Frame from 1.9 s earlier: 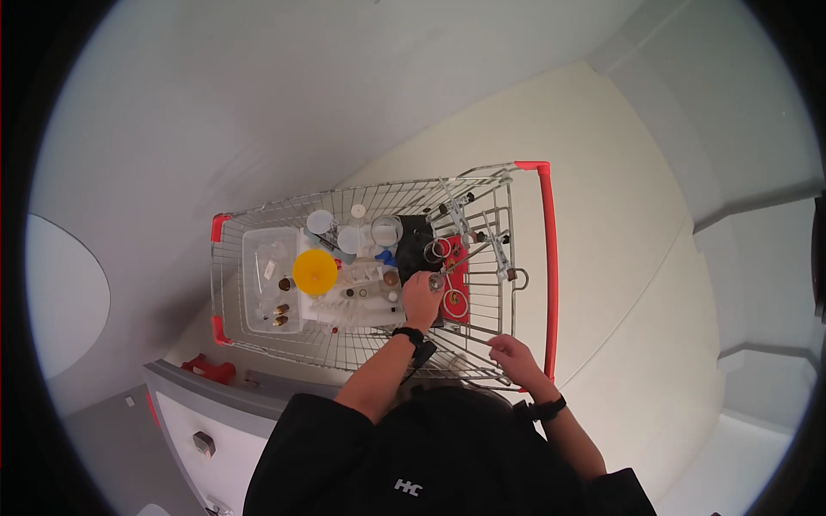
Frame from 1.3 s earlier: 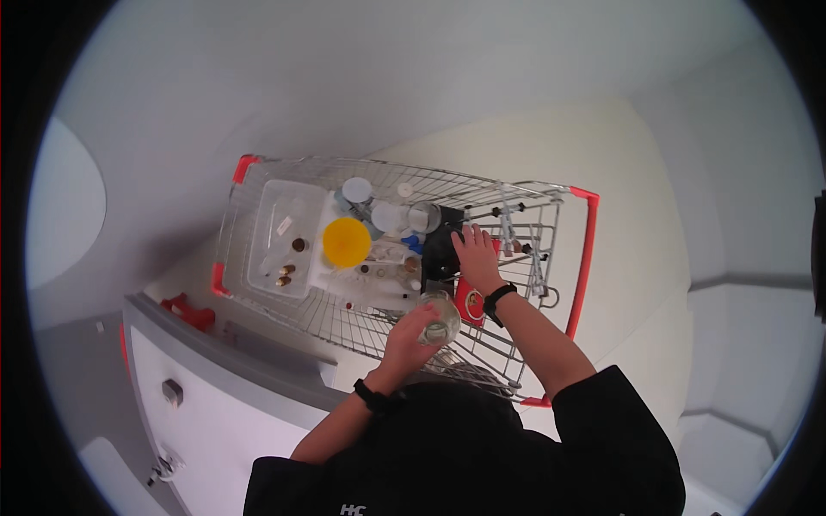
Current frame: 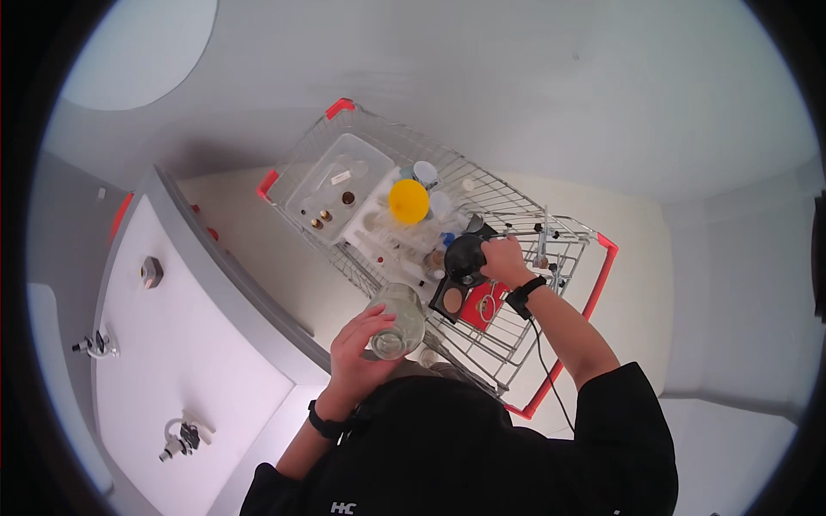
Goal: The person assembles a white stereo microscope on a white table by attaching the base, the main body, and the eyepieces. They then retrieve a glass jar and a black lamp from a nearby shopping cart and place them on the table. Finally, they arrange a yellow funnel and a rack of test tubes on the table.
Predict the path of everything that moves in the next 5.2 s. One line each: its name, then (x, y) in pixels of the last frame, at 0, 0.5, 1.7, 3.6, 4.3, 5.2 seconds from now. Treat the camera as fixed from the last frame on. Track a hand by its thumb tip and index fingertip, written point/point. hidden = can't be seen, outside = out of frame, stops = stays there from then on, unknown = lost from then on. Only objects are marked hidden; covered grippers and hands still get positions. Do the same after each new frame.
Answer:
clear glass bottle: (395, 322) (367, 402) outside (158, 471) (133, 413) (128, 408)
black wide-bottomed flask: (469, 258) (467, 301) (214, 509) (153, 486) stops
left hand: (402, 350)/(391, 325) (377, 463)/(351, 460) outside (142, 498)/(135, 494) (115, 447)/(110, 443) (160, 492)/(148, 480)
right hand: (487, 266)/(489, 254) (497, 298)/(493, 276) (204, 512)/(195, 508) (149, 490)/(142, 481) (180, 507)/(165, 486) outside

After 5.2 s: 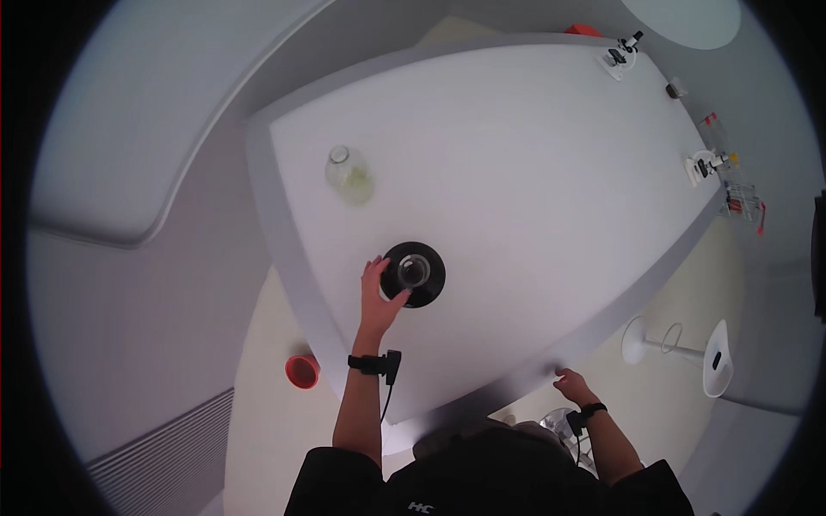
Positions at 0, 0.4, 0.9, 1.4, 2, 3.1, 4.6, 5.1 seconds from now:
black wide-bottomed flask: (413, 273) (406, 273) (539, 254) (674, 310) (652, 343) (536, 330) (392, 228) (395, 226)
left hand: (402, 290)/(386, 259) (411, 271)/(401, 260) (498, 209)/(485, 194) (684, 412)/(644, 270) (645, 307)/(598, 250) (503, 290)/(484, 280) (398, 219)/(384, 213) (389, 227)/(368, 218)
right hand: (554, 384)/(559, 374) (561, 389)/(566, 381) (599, 333)/(602, 332) (593, 286)/(593, 292) (582, 287)/(582, 290) (587, 297)/(585, 301) (602, 356)/(602, 352) (602, 367)/(601, 365)

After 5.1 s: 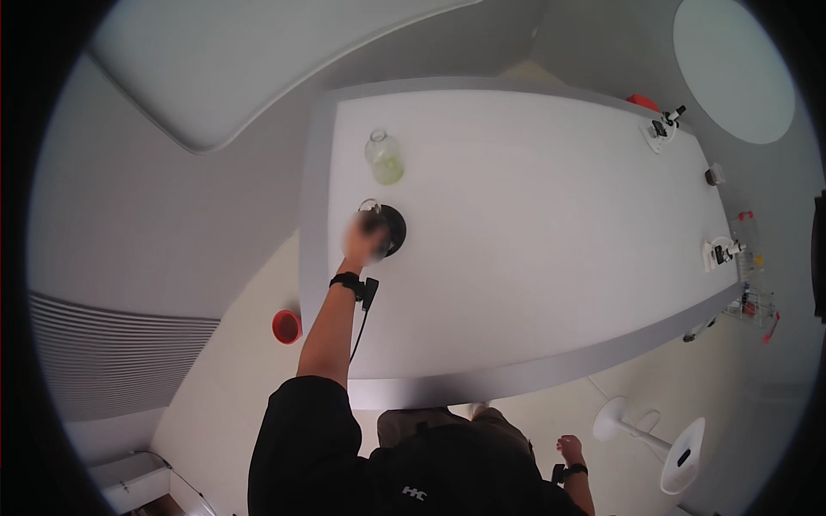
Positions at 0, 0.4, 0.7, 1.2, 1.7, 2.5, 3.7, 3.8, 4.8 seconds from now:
black wide-bottomed flask: (381, 228) (365, 216) stops
left hand: (380, 231)/(366, 219) (447, 346)/(437, 331) (544, 372)/(544, 366) (615, 331)/(614, 329) (687, 301)/(688, 293) (687, 297)/(691, 287) (738, 237)/(734, 237) (730, 241)/(727, 240) (727, 243)/(725, 243)
right hand: (560, 438)/(560, 436) (568, 437)/(567, 442) (579, 440)/(577, 442) (579, 450)/(575, 453) (628, 434)/(626, 435) (750, 313)/(748, 310) (730, 278)/(729, 276) (729, 279)/(727, 277) (736, 273)/(734, 275)

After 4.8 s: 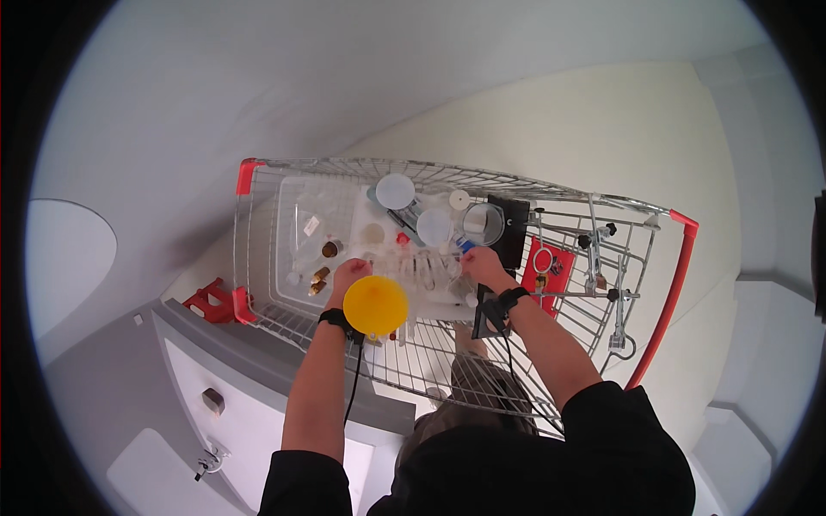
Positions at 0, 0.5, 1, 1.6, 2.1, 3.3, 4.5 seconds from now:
clear test tube rack: (419, 270) (427, 278) (426, 337) (358, 465) (371, 497) (329, 493) (317, 504)
yellow funnel: (376, 306) (350, 318) (306, 424) outside outside outside outside
left hand: (368, 266)/(366, 268) (357, 285)/(362, 280) (329, 363)/(330, 354) (340, 483)/(341, 477) (379, 512)/(380, 508) (330, 500)/(328, 497) (320, 507)/(313, 504)
right hand: (461, 263)/(463, 263) (479, 269)/(481, 269) (478, 311)/(474, 303) (385, 456)/(382, 453) (368, 485)/(369, 482) (328, 483)/(326, 479) (320, 493)/(312, 491)

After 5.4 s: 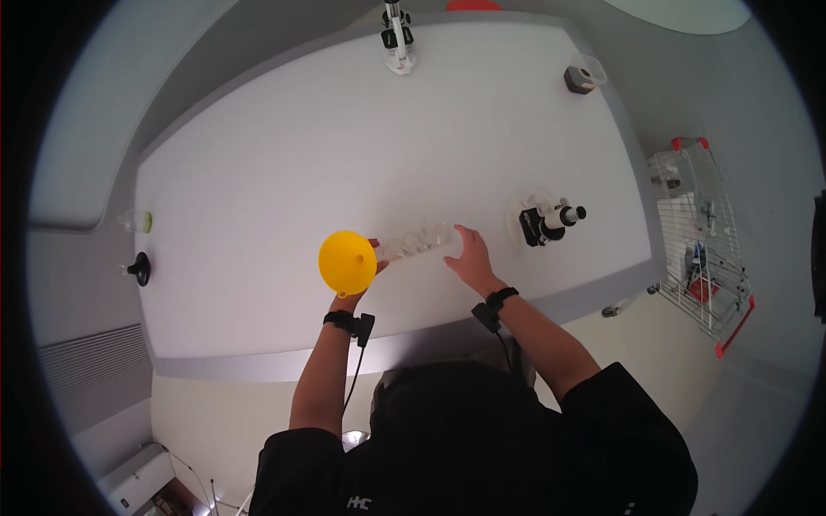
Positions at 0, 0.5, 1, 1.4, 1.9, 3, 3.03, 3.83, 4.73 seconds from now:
clear test tube rack: (410, 245) (407, 245) (405, 244) (399, 240) (379, 166) (379, 156) stops
yellow funnel: (347, 262) (350, 260) (347, 259) (341, 251) (319, 152) (320, 129) stops
small clear funnel: (450, 239) (444, 238) (441, 237) (435, 230) (413, 153) (425, 131) (424, 132) (433, 149) (424, 140)
left hand: (387, 265)/(377, 244) (387, 263)/(378, 246) (361, 277)/(358, 267) (355, 262)/(353, 255) (339, 180)/(339, 179) (314, 261)/(296, 251) stops
right hand: (448, 258)/(457, 227) (446, 255)/(451, 232) (448, 241)/(450, 231) (445, 226)/(446, 226) (424, 159)/(424, 160) (433, 117)/(423, 118) (435, 118)/(423, 120) (444, 131)/(436, 137) (414, 147)/(419, 134)

